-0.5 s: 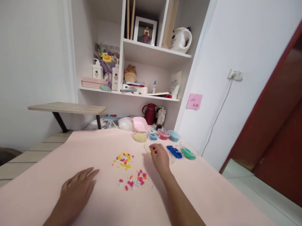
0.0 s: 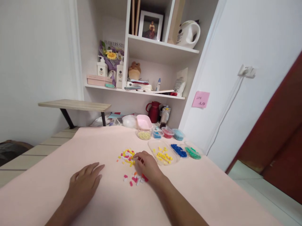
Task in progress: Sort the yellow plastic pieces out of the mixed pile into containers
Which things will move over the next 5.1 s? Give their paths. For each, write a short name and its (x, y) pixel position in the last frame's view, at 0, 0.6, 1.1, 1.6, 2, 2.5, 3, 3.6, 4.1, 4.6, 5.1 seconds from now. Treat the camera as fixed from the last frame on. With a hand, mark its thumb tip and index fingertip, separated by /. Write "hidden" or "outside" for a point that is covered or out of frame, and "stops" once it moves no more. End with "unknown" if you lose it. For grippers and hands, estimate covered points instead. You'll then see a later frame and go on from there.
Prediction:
yellow plastic piece: hidden (135, 162) (144, 153) hidden hidden hidden hidden hidden hidden hidden hidden
yellow plastic piece: hidden hidden hidden hidden hidden (135, 165) (136, 164) (143, 155) hidden hidden hidden
right hand: (139, 163)/(134, 159) (138, 166)/(134, 163) (144, 155)/(142, 155) (152, 150)/(147, 147) (135, 165)/(130, 162) (142, 162)/(136, 162) (142, 165)/(135, 164) (148, 156)/(144, 156) (154, 149)/(150, 148) (135, 171)/(133, 165) (137, 169)/(135, 167)

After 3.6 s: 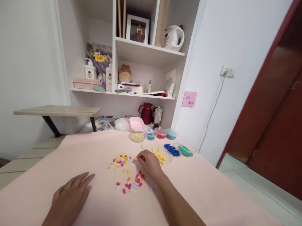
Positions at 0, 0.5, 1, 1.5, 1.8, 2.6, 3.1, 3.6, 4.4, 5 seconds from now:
yellow plastic piece: (128, 171) (128, 171) (128, 172) (128, 172) (138, 157) hidden hidden hidden hidden hidden
yellow plastic piece: hidden hidden hidden hidden (124, 171) (124, 171) (123, 169) (142, 155) hidden hidden
right hand: (141, 160)/(137, 160) (147, 152)/(143, 151) (129, 177)/(127, 171) (131, 175)/(128, 173) (140, 160)/(137, 158) (137, 162)/(130, 161) (128, 171)/(123, 174) (142, 156)/(140, 155) (147, 152)/(143, 149) (122, 178)/(120, 164)

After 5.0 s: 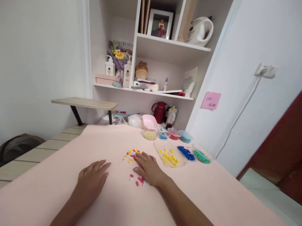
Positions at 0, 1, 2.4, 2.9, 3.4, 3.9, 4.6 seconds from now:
right hand: (135, 170)/(134, 157) (149, 164)/(146, 163) (146, 165)/(143, 164) (147, 166)/(143, 165) (146, 165)/(142, 164) (170, 147)/(166, 142) (132, 174)/(128, 158)

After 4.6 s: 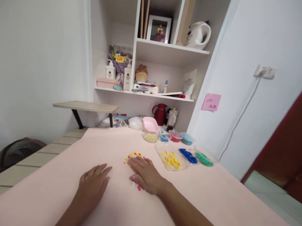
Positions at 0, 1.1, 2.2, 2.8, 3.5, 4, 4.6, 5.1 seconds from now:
right hand: (133, 178)/(129, 162) (139, 172)/(134, 172) (161, 152)/(159, 144) (131, 182)/(126, 168) (134, 178)/(128, 171) (169, 149)/(165, 144) (156, 154)/(151, 152) (149, 157)/(144, 158)

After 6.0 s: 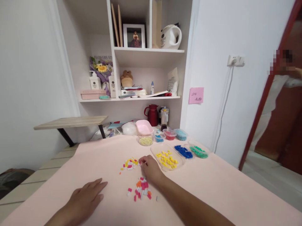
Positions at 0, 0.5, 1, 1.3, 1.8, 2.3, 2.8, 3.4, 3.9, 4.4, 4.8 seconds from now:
yellow plastic piece: hidden hidden hidden (138, 167) (138, 167) (138, 167) (139, 165) (141, 162) (141, 160) hidden hidden
left hand: (99, 194)/(105, 184) (125, 160)/(124, 159) (127, 169)/(131, 161) (127, 169)/(129, 161) (131, 170)/(131, 161) (125, 161)/(128, 158) (119, 158)/(122, 157) (121, 159)/(124, 160) stops
right hand: (144, 166)/(139, 163) (146, 162)/(140, 157) (142, 168)/(134, 163) (144, 165)/(136, 162) (143, 164)/(139, 159) (141, 168)/(138, 168) (142, 168)/(140, 166) (143, 166)/(142, 163) (144, 161)/(142, 160) (164, 149)/(162, 145) (146, 163)/(137, 161)

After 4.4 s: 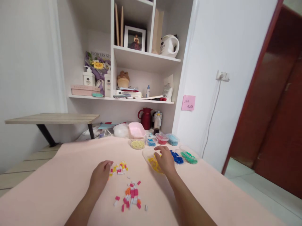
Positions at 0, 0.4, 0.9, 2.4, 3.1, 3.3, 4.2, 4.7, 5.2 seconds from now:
left hand: (109, 164)/(113, 164) (109, 165)/(114, 165) (109, 165)/(113, 165) (108, 167)/(111, 168) (114, 167)/(120, 163) (115, 165)/(119, 162) (109, 164)/(112, 162) (109, 166)/(113, 163) (115, 167)/(119, 165)
right hand: (157, 153)/(155, 149) (136, 168)/(127, 165) (135, 170)/(129, 172) (134, 168)/(128, 165) (134, 172)/(126, 176) (133, 169)/(125, 163) (133, 176)/(124, 178) (131, 177)/(122, 182) unknown

